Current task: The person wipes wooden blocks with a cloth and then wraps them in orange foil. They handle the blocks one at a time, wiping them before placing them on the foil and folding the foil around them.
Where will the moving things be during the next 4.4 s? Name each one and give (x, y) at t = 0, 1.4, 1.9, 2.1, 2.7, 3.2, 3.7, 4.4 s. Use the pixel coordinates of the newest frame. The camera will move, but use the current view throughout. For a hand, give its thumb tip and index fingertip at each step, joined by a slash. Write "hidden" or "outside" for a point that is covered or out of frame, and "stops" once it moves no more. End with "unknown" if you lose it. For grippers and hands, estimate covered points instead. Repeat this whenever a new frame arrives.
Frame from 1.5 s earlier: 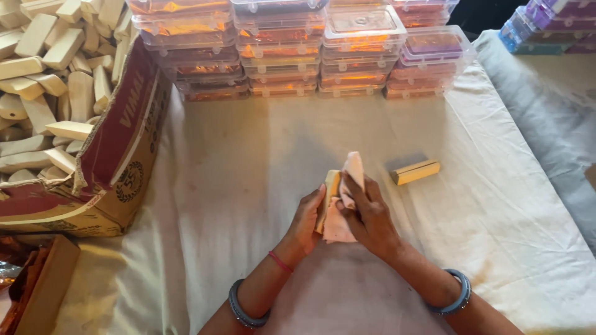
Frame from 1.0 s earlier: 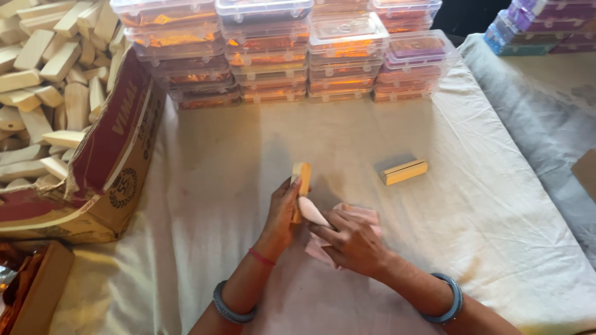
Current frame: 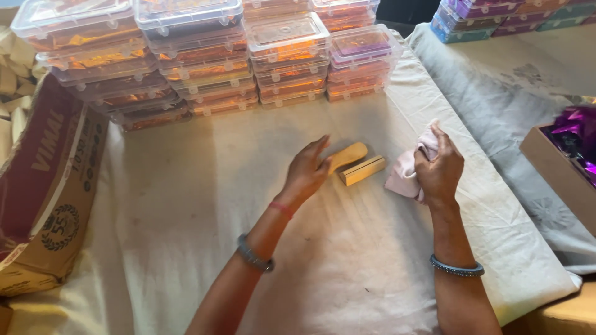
pale pink cloth: (414, 167) (321, 199) (324, 198) (324, 198) (325, 198) (371, 186) (411, 186) (423, 185)
orange and silver foil sheet: hidden outside outside outside outside (106, 252) (280, 195) (290, 234)
left hand: (331, 163)/(329, 137) outside outside outside outside (119, 298)/(121, 278) (296, 242)/(301, 225) (281, 247)/(287, 234)
right hand: (419, 148)/(433, 124) (329, 208)/(316, 194) (329, 204)/(317, 189) (329, 203)/(318, 188) (331, 205)/(319, 190) (372, 177)/(364, 162) (398, 171)/(413, 149) (318, 211)/(306, 171)

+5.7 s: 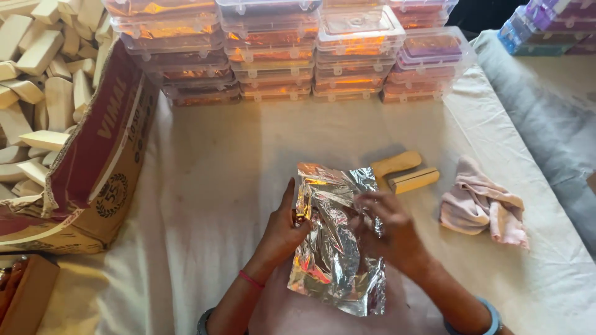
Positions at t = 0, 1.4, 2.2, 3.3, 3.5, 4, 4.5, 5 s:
rounded wooden block: (395, 165) (395, 165) (374, 164) (330, 191) stops
left hand: (309, 220)/(288, 177) (358, 247)/(349, 206) (362, 251)/(353, 210) (363, 261)/(350, 215) (362, 261)/(349, 215) (363, 260)/(349, 215) (362, 260)/(349, 217) (316, 195)/(317, 179)
right hand: (361, 221)/(362, 194) (405, 181)/(406, 154) (370, 176)/(368, 149) (326, 197)/(321, 176) (346, 170)/(344, 154) (342, 172)/(344, 156) (346, 177)/(345, 171) (351, 186)/(348, 181)

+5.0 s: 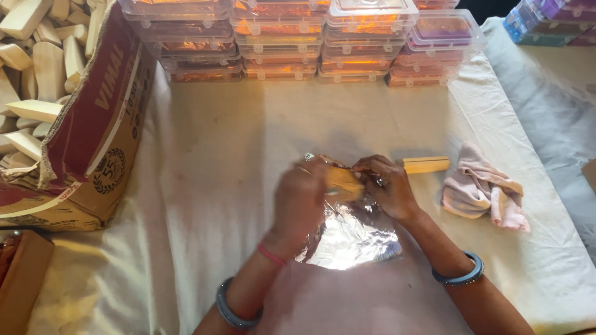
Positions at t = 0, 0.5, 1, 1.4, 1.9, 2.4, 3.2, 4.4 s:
orange and silver foil sheet: (345, 219) (341, 215) (340, 198) (341, 201) (335, 201) (337, 206) (333, 213) (332, 218)
left hand: (325, 183)/(327, 166) (307, 168)/(312, 142) (301, 155)/(303, 152) (302, 170)/(305, 140) (301, 159)/(303, 147) (309, 177)/(301, 139) (316, 183)/(324, 164) (310, 186)/(310, 174)
right hand: (359, 175)/(356, 169) (354, 183)/(356, 160) (354, 186)/(358, 145) (352, 192)/(352, 164) (356, 192)/(356, 166) (350, 194)/(355, 167) (354, 179)/(359, 152) (370, 184)/(365, 181)

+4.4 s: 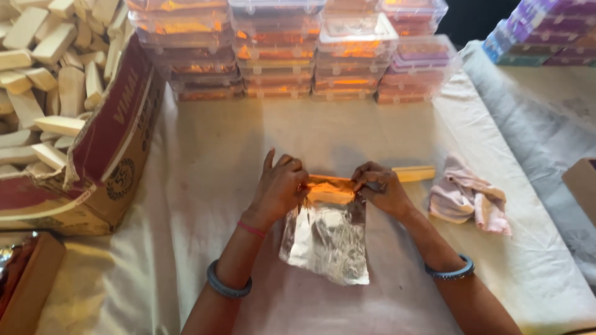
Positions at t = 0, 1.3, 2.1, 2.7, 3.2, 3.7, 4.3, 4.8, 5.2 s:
orange and silver foil sheet: (328, 223) (326, 229) (328, 230) (327, 226) (330, 223) (329, 219) (329, 215) (329, 201) (328, 215)
left hand: (306, 194)/(306, 182) (301, 195)/(303, 190) (311, 172)/(304, 161) (284, 177)/(287, 167) (307, 197)/(308, 177) (311, 195)/(309, 175) (305, 195)/(305, 177) (303, 193)/(306, 177) (289, 194)/(295, 169)
right hand: (363, 191)/(358, 188) (350, 201)/(351, 185) (350, 202)/(350, 183) (352, 199)/(351, 184) (350, 196)/(349, 176) (350, 196)/(348, 176) (350, 194)/(348, 177) (349, 192)/(346, 176) (351, 197)/(348, 185)

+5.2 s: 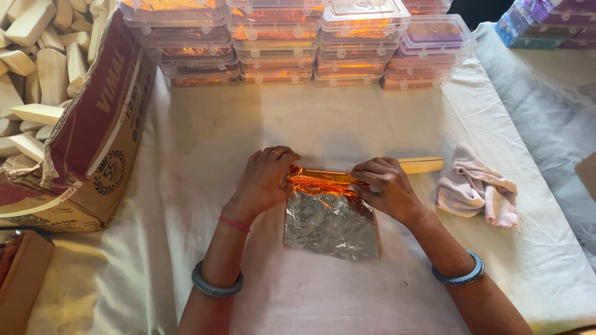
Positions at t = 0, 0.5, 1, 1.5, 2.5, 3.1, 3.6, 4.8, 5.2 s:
orange and silver foil sheet: (331, 207) (335, 205) (333, 190) (330, 191) (334, 198) (333, 195) (336, 194) (328, 192) (332, 187)
left hand: (290, 185)/(297, 159) (311, 193)/(313, 177) (310, 194)/(313, 177) (282, 165)/(281, 160) (314, 188)/(311, 161) (307, 187)/(305, 166) (313, 188)/(318, 166) (299, 193)/(305, 168) (306, 187)/(311, 167)
right hand: (355, 189)/(353, 177) (354, 194)/(354, 184) (352, 189)/(348, 170) (351, 189)/(350, 168) (352, 188)/(351, 170) (355, 187)/(352, 169) (355, 188)/(353, 171) (349, 199)/(347, 178) (350, 194)/(351, 173)

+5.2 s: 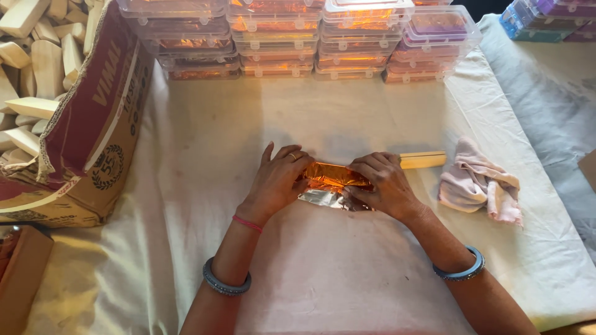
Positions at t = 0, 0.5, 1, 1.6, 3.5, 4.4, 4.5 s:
slotted wooden block: (421, 160) (421, 160) (421, 160) (421, 160) (353, 161) stops
orange and silver foil sheet: (332, 183) (334, 186) (331, 183) (337, 190) (359, 110) stops
left hand: (306, 183)/(311, 162) (307, 186)/(312, 164) (309, 191)/(314, 172) (314, 215)/(318, 193) unknown
right hand: (350, 190)/(352, 169) (349, 187)/(353, 170) (351, 189)/(351, 174) (349, 204)/(343, 183) (350, 171)/(348, 153) (356, 169)/(352, 148) (357, 171)/(353, 150)

